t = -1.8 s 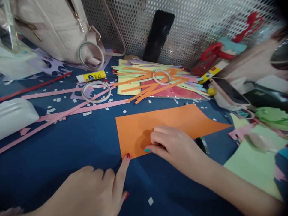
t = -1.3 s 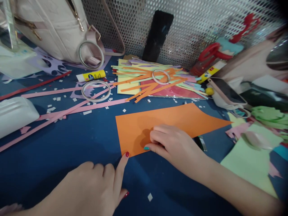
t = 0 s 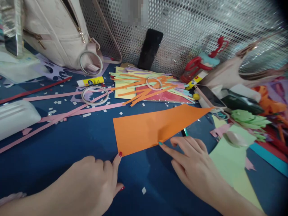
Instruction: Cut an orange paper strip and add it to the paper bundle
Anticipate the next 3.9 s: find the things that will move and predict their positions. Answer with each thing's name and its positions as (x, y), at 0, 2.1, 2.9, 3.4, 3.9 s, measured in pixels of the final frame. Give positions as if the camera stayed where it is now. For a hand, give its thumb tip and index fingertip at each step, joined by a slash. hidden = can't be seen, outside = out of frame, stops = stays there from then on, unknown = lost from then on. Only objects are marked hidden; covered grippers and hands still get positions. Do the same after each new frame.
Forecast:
orange paper sheet: (155, 127) (130, 132) (128, 132) (131, 133) (155, 153)
left hand: (108, 178)/(119, 161) (109, 155)/(111, 163) unknown
right hand: (176, 152)/(161, 147) (144, 170)/(142, 153) (189, 143)/(184, 142) (181, 135)/(171, 132) (165, 112)/(157, 111)

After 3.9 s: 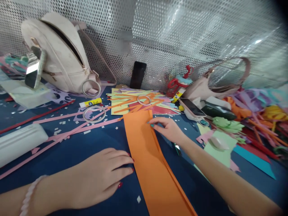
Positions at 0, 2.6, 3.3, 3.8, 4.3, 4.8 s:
orange paper sheet: (149, 162) (144, 174) stops
green craft knife: (176, 147) hidden hidden hidden outside (180, 207)
left hand: (121, 180)/(135, 173) (124, 187)/(137, 174) (125, 186)/(137, 174) (120, 186)/(136, 174) stops

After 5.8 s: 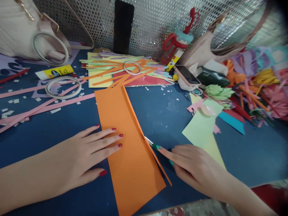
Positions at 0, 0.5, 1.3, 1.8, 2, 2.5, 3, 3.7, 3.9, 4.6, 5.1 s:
green craft knife: (156, 147) (155, 148) (152, 145) (147, 132) (144, 126) (140, 117) (137, 112) (133, 104) (134, 107) (140, 115) (139, 115)
left hand: (106, 163)/(122, 149) (119, 158)/(128, 139) (129, 152)/(141, 133) (131, 154)/(142, 135) (131, 154)/(142, 135) (131, 149)/(142, 127) (120, 128)/(131, 109) (121, 127)/(130, 110) (122, 129)/(132, 111) (118, 107)/(121, 95) (125, 123)/(129, 101)
right hand: (174, 158)/(156, 150) (173, 162)/(156, 151) (172, 159)/(154, 148) (163, 143)/(148, 134) (159, 135)/(144, 128) (153, 126)/(140, 119) (150, 121)/(137, 114) (143, 112)/(133, 105) (145, 116)/(134, 108) (152, 124)/(138, 115) (151, 125)/(138, 115)

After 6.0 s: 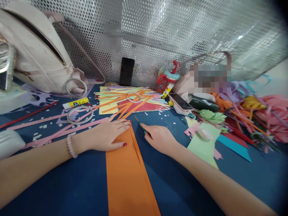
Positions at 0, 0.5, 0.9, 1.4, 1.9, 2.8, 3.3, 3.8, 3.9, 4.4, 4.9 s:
orange paper sheet: (126, 168) (126, 168) (126, 168) (126, 168) (126, 168) (126, 168) (126, 168) (126, 168) (133, 159) (161, 145) hidden
green craft knife: (141, 125) (161, 130) stops
narrow orange paper strip: (143, 166) (142, 168) (151, 136) (124, 100) hidden hidden hidden hidden hidden hidden hidden
thin white tape roll: (133, 97) (133, 97) (133, 97) (133, 97) (133, 97) (140, 94) (142, 83) (134, 95) stops
left hand: (127, 143)/(131, 128) (126, 144)/(120, 139) (122, 130)/(124, 131) (116, 103)/(113, 102) (134, 114)/(131, 110) (122, 102)/(119, 100) (121, 103)/(118, 100) (127, 117)/(125, 112) (128, 124)/(126, 118) (131, 107)/(134, 95) (145, 116)/(149, 105)
right hand: (147, 132)/(141, 124) (140, 151)/(135, 137) (153, 134)/(143, 134) (133, 100)/(133, 95) (138, 97)/(138, 92) (138, 97)/(138, 92) (141, 91)/(138, 90) (134, 98)/(130, 96) (130, 102)/(126, 103) (143, 121)/(137, 116) unknown

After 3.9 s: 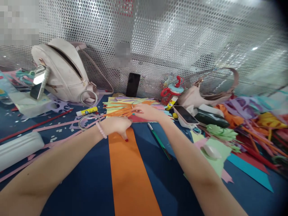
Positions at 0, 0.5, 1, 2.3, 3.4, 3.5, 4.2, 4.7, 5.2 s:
orange paper sheet: (130, 168) (150, 156) hidden (216, 174) (198, 151) stops
bundle of colored paper strips: (130, 108) (130, 108) (130, 108) (130, 108) (133, 102) stops
left hand: (130, 134)/(129, 128) (133, 118)/(137, 107) (145, 128)/(151, 118) unknown
right hand: (134, 113)/(130, 113) (143, 133)/(139, 127) unknown

